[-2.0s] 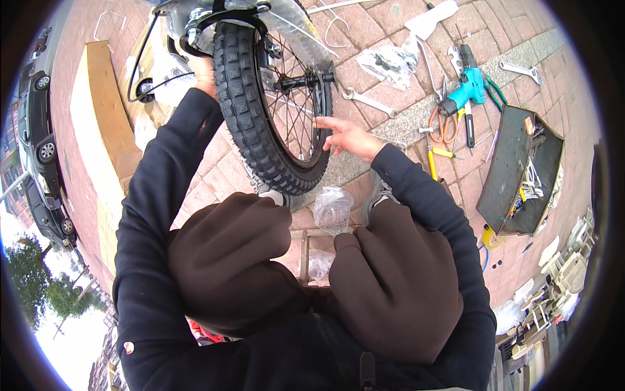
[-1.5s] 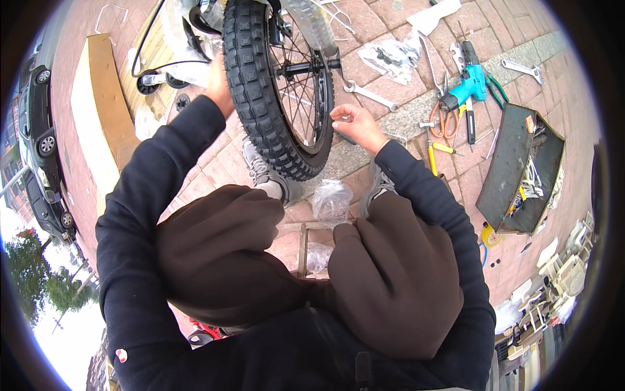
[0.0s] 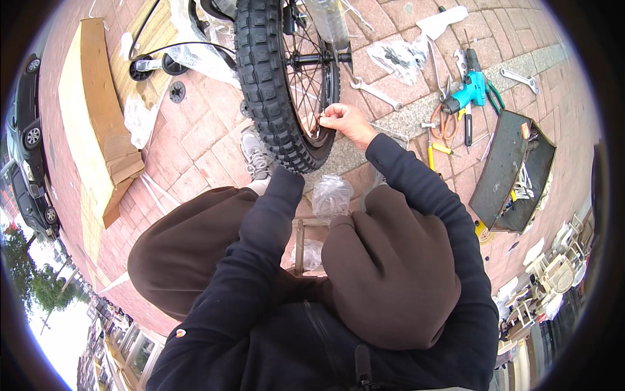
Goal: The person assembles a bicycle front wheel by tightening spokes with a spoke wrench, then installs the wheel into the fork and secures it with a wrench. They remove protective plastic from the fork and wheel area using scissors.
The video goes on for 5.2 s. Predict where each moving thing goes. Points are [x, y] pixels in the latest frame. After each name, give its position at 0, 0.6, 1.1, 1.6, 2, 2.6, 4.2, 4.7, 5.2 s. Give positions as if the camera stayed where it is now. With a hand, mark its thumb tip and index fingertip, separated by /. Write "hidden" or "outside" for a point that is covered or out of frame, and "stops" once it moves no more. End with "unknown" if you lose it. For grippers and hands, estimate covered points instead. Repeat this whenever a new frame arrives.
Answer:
child's bicycle with knobby front wheel: [286, 78] [284, 75] [281, 75] [276, 70] [271, 70] [266, 69] [279, 78] [275, 75] [287, 73]
yellow air inflator with blue hose: [431, 159] [431, 159] [431, 159] [431, 159] [435, 153] [434, 162] [400, 117] [418, 121] [413, 109]
small black valve cap: [318, 120] [326, 114] [322, 115] [339, 103] [359, 105] [359, 105] hidden hidden hidden
left hand: [288, 122]/[299, 122] [290, 111]/[314, 109] [282, 112]/[304, 108] [277, 108]/[297, 105] [273, 114]/[290, 110] [272, 116]/[288, 112] [279, 124]/[297, 118] [289, 106]/[306, 108] [226, 111]/[253, 91]
right hand: [321, 118]/[322, 120] [325, 113]/[326, 114] [320, 118]/[327, 114] [340, 111]/[342, 109] [422, 127]/[424, 127] [429, 145]/[425, 141] [365, 115]/[350, 109] [341, 113]/[335, 112] [339, 112]/[332, 108]

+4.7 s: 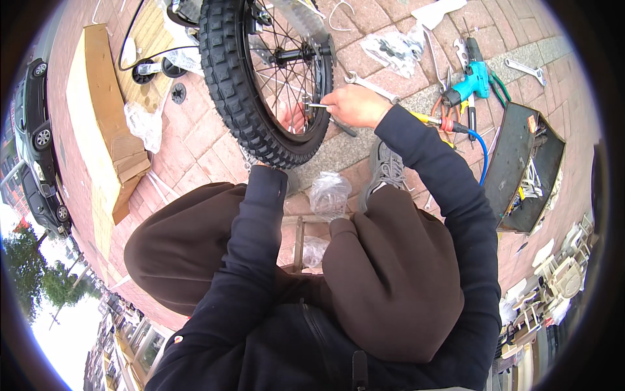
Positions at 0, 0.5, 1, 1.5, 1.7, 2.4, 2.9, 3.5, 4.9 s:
child's bicycle with knobby front wheel: [267, 73] [268, 73] [269, 69] [267, 69] [269, 69] [269, 68] [266, 66] [273, 64] [273, 60]
yellow air inflator with blue hose: [410, 114] [404, 102] [407, 105] [405, 106] [404, 108] [399, 108] [379, 114] [317, 106] [330, 90]
left hand: [281, 104]/[300, 105] [210, 113]/[236, 92] [208, 106]/[235, 88] [207, 106]/[232, 84] [209, 103]/[233, 82] [204, 97]/[229, 78] [222, 107]/[247, 96] [294, 127]/[317, 123] [299, 126]/[320, 118]
right hand: [334, 109]/[328, 108] [331, 108]/[325, 104] [330, 111]/[326, 105] [328, 109]/[324, 105] [332, 109]/[332, 108] [335, 111]/[334, 111] [328, 104]/[328, 98] [309, 115]/[312, 112] [320, 99]/[322, 98]

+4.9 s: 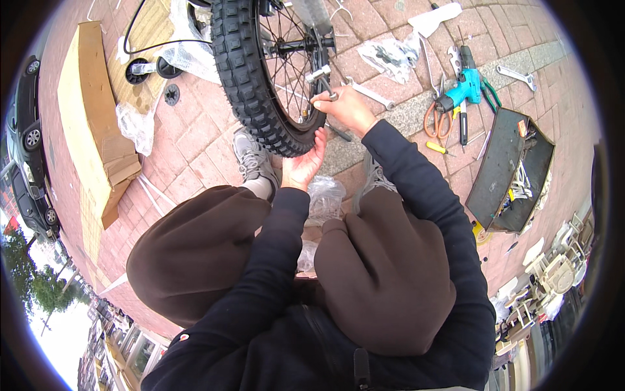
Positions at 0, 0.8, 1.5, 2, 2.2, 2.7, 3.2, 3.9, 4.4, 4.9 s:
yellow air inflator with blue hose: [332, 95] [399, 109] [404, 110] [404, 108] [404, 108] [405, 110] [404, 110] [404, 109] [398, 120] [377, 115]
left hand: [295, 129]/[316, 123] [296, 129]/[314, 126] [294, 127]/[310, 123] [295, 127]/[311, 122] [295, 127]/[311, 122] [296, 127]/[312, 124] [294, 129]/[312, 124] [291, 128]/[310, 123] [255, 117]/[271, 111] [286, 134]/[252, 103]
right hand: [318, 103]/[319, 102] [326, 103]/[332, 106] [327, 109]/[328, 106] [326, 109]/[326, 106] [327, 109]/[326, 106] [327, 110]/[328, 107] [327, 110]/[328, 107] [326, 109]/[326, 106] [336, 97]/[337, 96] [365, 107]/[368, 105]

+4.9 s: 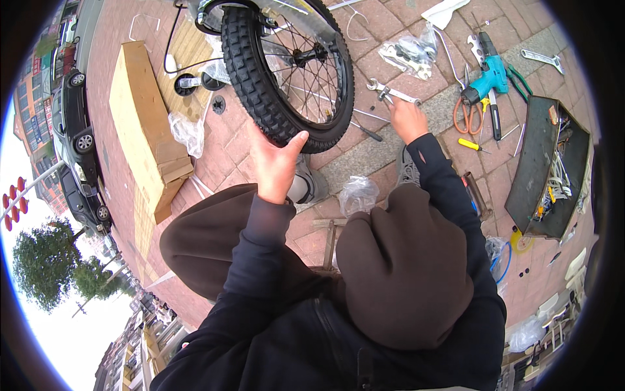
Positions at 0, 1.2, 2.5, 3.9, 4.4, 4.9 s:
child's bicycle with knobby front wheel: [288, 66] [285, 54] [295, 52] [351, 24] [343, 26] [343, 30]
yellow air inflator with blue hose: [402, 113] [423, 151] stops
left hand: [305, 133]/[274, 108] [253, 99]/[231, 79] [283, 85]/[251, 81] [422, 98]/[399, 75] [417, 48]/[406, 42] [338, 101]/[347, 102]
right hand: [392, 106]/[395, 105] [255, 123]/[272, 132] [305, 105]/[288, 104] [420, 51]/[417, 16] [409, 50]/[419, 25] unknown

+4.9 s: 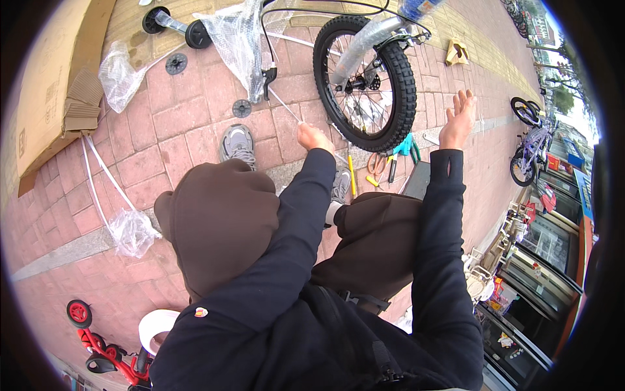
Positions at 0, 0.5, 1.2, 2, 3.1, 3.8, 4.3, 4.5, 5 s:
child's bicycle with knobby front wheel: [363, 82] [362, 82] [347, 82] [331, 79] [330, 80] [320, 80] stops
yellow air inflator with blue hose: [352, 174] [352, 174] [352, 174] [352, 149] [352, 146] [371, 147] stops
left hand: [304, 120]/[312, 125] [297, 115]/[307, 119] [332, 67]/[327, 75] [284, 56]/[297, 65] [276, 79]/[292, 88] [273, 89]/[287, 86] stops
right hand: [468, 95]/[463, 90] [429, 69]/[415, 69] [390, 107]/[379, 107] [337, 140]/[335, 133] [328, 125]/[321, 126] [321, 127]/[313, 121] [319, 128]/[315, 124] stops

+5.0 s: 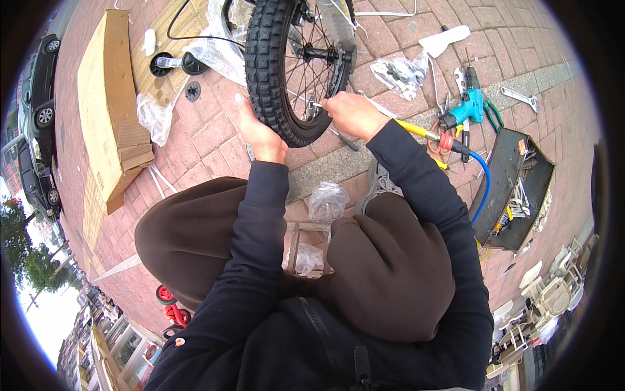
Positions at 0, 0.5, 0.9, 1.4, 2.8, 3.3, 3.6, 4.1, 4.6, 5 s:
child's bicycle with knobby front wheel: [298, 60] [298, 60] [298, 59] [306, 51] [301, 48] [302, 50] [306, 50] [304, 55] [305, 54] [314, 59]
yellow air inflator with blue hose: [405, 125] [405, 125] [406, 126] [436, 167] [484, 288] [472, 284] [491, 197] hidden hidden hidden
small black valve cap: [357, 120] [357, 120] [357, 120] [357, 120] [357, 120] [357, 120] [357, 120] [357, 120] [352, 112] [323, 102]
left hand: [237, 98]/[260, 84] [237, 97]/[260, 83] [237, 98]/[260, 84] [246, 49]/[273, 51] [231, 53]/[248, 52] [229, 48]/[255, 56] [231, 48]/[255, 57] [233, 52]/[255, 52] [237, 60]/[256, 61] [258, 53]/[282, 55]
right hand: [336, 112]/[333, 111] [337, 111]/[335, 111] [336, 112]/[336, 113] [398, 118]/[396, 107] [386, 209]/[369, 172] [398, 195]/[388, 174] [466, 158]/[459, 131] [434, 170]/[435, 167] [354, 118]/[352, 117] [325, 104]/[323, 99]

